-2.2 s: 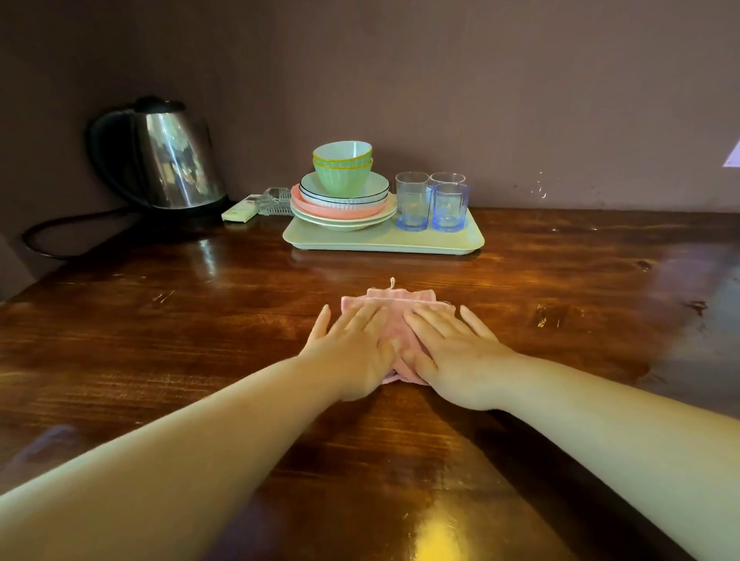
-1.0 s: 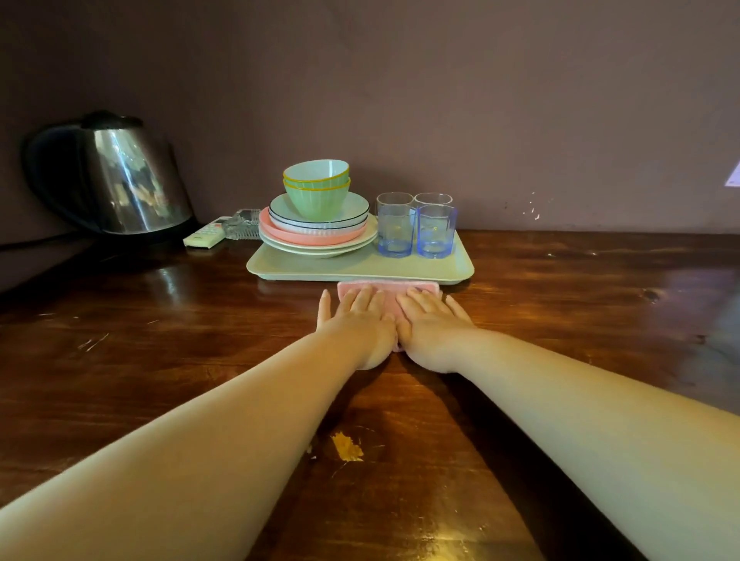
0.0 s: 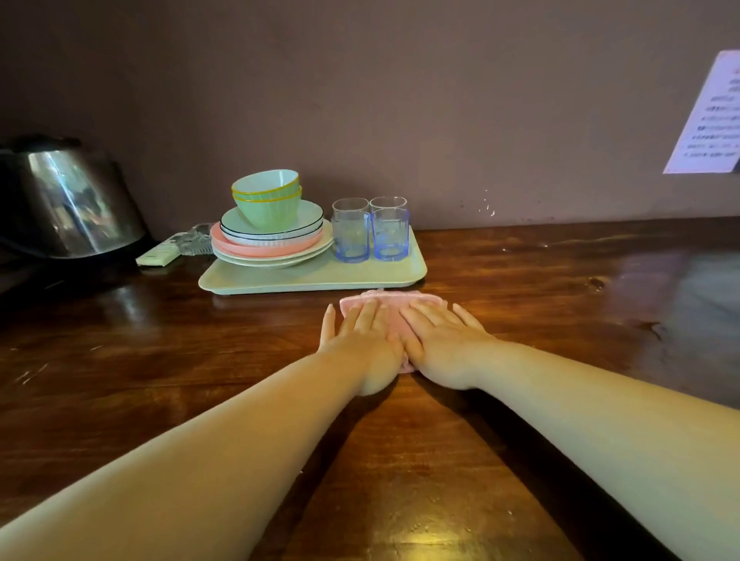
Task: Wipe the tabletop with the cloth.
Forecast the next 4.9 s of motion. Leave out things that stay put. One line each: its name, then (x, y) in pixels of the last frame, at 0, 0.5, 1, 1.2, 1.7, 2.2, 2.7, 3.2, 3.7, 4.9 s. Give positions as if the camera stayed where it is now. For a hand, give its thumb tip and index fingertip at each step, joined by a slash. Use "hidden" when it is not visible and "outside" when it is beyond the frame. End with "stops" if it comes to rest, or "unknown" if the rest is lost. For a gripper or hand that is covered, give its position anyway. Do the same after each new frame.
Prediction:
pink cloth: (394, 324) (407, 321) (421, 333) (433, 345) (454, 376) (440, 333) (428, 312) (430, 327) (395, 326) (444, 390)
left hand: (399, 341)/(384, 299) (413, 337)/(399, 302) (422, 343)/(406, 310) (434, 355)/(416, 319) (457, 410)/(437, 351) (450, 365)/(432, 316) (429, 324)/(415, 291) (434, 353)/(420, 311) (391, 330)/(381, 302) (448, 421)/(433, 365)
right hand: (401, 337)/(401, 302) (414, 327)/(409, 298) (430, 342)/(423, 313) (442, 357)/(435, 324) (464, 398)/(456, 353) (447, 352)/(441, 313) (437, 326)/(429, 290) (435, 351)/(428, 306) (399, 331)/(389, 303) (456, 409)/(438, 358)

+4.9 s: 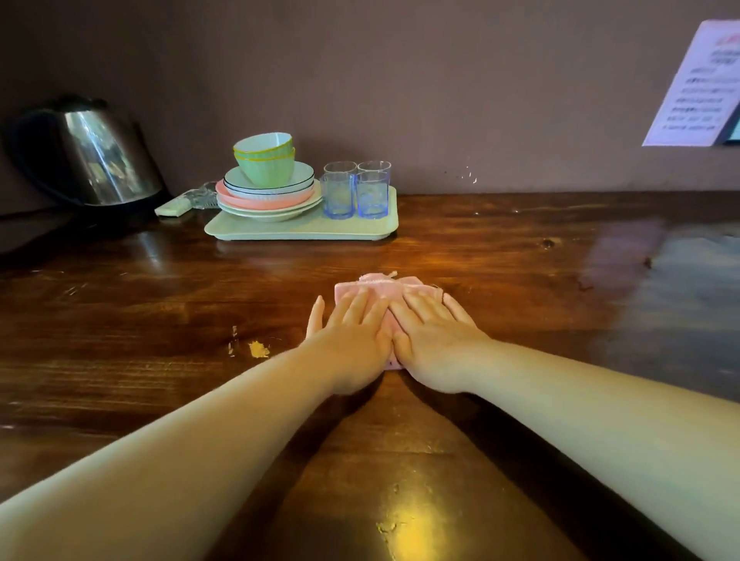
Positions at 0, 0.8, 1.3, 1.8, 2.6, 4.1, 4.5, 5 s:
pink cloth: (388, 315) (412, 338) (421, 349) (428, 334) (444, 364) (422, 442) (392, 442) (347, 452)
left hand: (388, 337)/(385, 298) (412, 366)/(409, 318) (423, 375)/(416, 325) (435, 370)/(426, 315) (451, 391)/(438, 334) (424, 475)/(426, 395) (385, 468)/(392, 394) (336, 499)/(341, 441)
right hand: (391, 325)/(387, 291) (417, 355)/(410, 314) (430, 362)/(424, 321) (431, 350)/(428, 311) (450, 375)/(444, 330) (428, 458)/(423, 384) (393, 461)/(396, 384) (344, 491)/(347, 403)

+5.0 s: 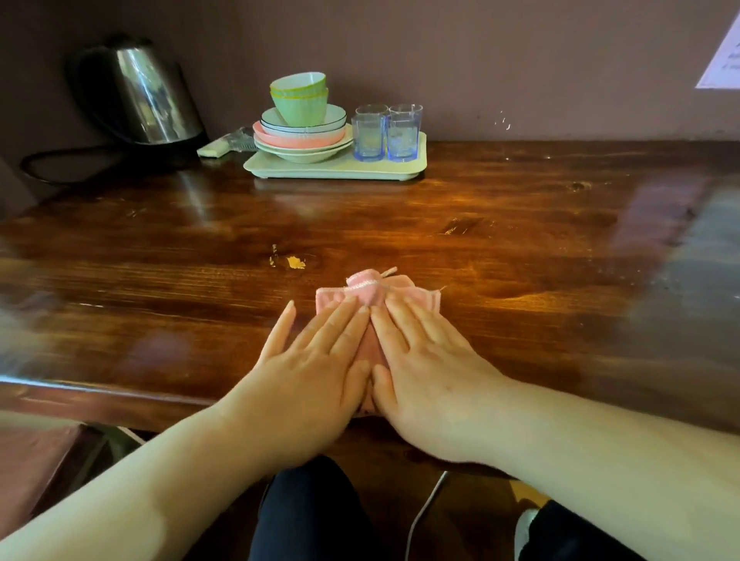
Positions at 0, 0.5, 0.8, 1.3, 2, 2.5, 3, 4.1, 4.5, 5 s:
pink cloth: (372, 335) (347, 329) (333, 314) (320, 293) (299, 289) (279, 318) (288, 320) (439, 339) (481, 338) (531, 336)
left hand: (362, 366)/(367, 332) (336, 356)/(344, 318) (326, 341)/(337, 291) (310, 303)/(315, 261) (292, 304)/(297, 266) (263, 351)/(262, 326) (278, 331)/(283, 287) (445, 363)/(438, 309) (488, 360)/(477, 305) (540, 363)/(533, 302)
right hand: (369, 360)/(373, 300) (343, 347)/(348, 291) (331, 339)/(338, 286) (316, 308)/(324, 263) (298, 310)/(306, 265) (273, 341)/(283, 287) (282, 341)/(289, 287) (445, 356)/(436, 299) (492, 352)/(476, 297) (549, 356)/(533, 297)

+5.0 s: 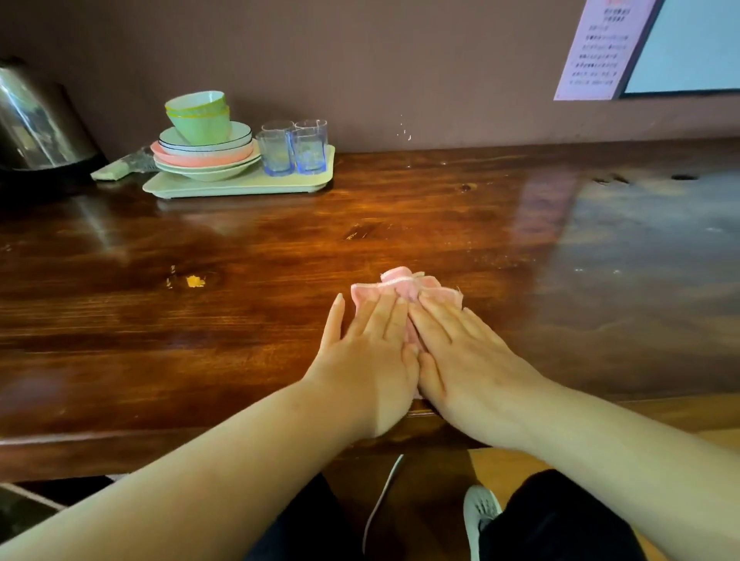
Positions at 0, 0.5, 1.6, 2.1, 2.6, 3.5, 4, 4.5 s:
pink cloth: (408, 324) (423, 307) (397, 230) (385, 206) (380, 187) (377, 166) (375, 157) (382, 155)
left hand: (416, 346)/(411, 294) (432, 337)/(424, 286) (404, 246)/(396, 212) (389, 220)/(384, 191) (381, 197)/(378, 176) (373, 181)/(379, 177) (364, 177)/(362, 178) (375, 175)/(395, 167)
right hand: (419, 339)/(410, 289) (431, 336)/(417, 283) (397, 236)/(391, 210) (384, 212)/(378, 192) (381, 193)/(376, 174) (380, 175)/(375, 166) (375, 165)/(367, 164) (384, 173)/(380, 164)

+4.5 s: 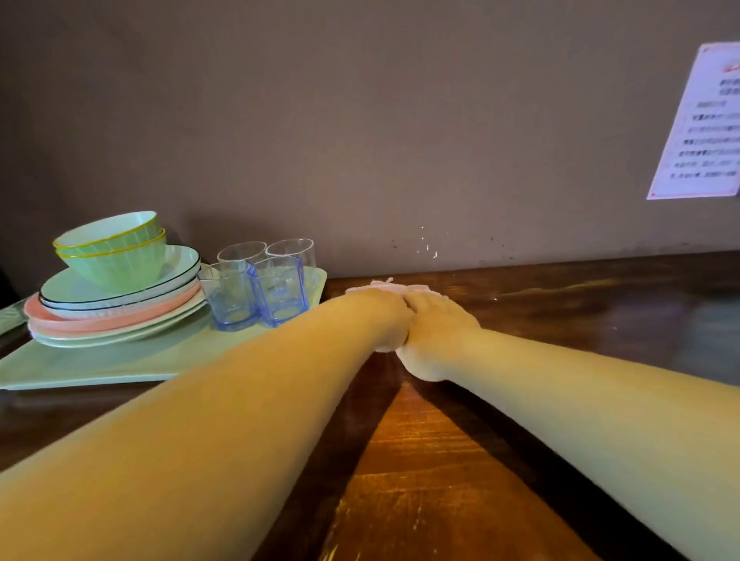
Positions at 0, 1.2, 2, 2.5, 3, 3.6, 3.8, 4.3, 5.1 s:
pink cloth: (397, 297) (471, 321) (499, 312) (509, 303) (525, 364) (500, 361) (495, 347) (506, 380) (584, 431)
left hand: (385, 332)/(417, 313) (454, 341)/(474, 325) (483, 335)/(486, 325) (497, 327)/(519, 310) (490, 405)/(520, 372) (511, 397)/(486, 336) (508, 377)/(485, 327) (530, 425)/(496, 355) (599, 471)/(562, 394)
right hand: (400, 328)/(394, 306) (484, 339)/(473, 331) (520, 335)/(508, 330) (536, 330)/(529, 321) (550, 333)/(549, 323) (499, 370)/(486, 338) (495, 360)/(482, 331) (510, 407)/(490, 358) (601, 476)/(552, 397)

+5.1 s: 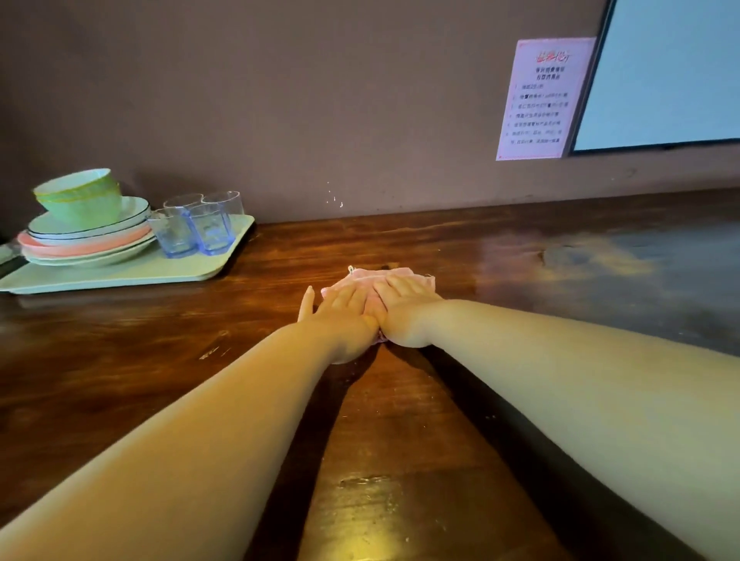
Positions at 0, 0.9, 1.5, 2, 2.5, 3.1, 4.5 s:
pink cloth: (376, 298) (403, 276) (423, 285) (418, 277) (398, 282) (392, 309) (338, 328)
left hand: (372, 314)/(371, 281) (409, 291)/(398, 262) (422, 295)/(411, 267) (424, 303)/(407, 273) (401, 297)/(390, 266) (394, 328)/(382, 291) (337, 340)/(325, 303)
right hand: (376, 319)/(367, 283) (406, 294)/(388, 267) (426, 299)/(412, 266) (423, 290)/(413, 267) (401, 292)/(387, 262) (393, 318)/(377, 288) (334, 340)/(327, 302)

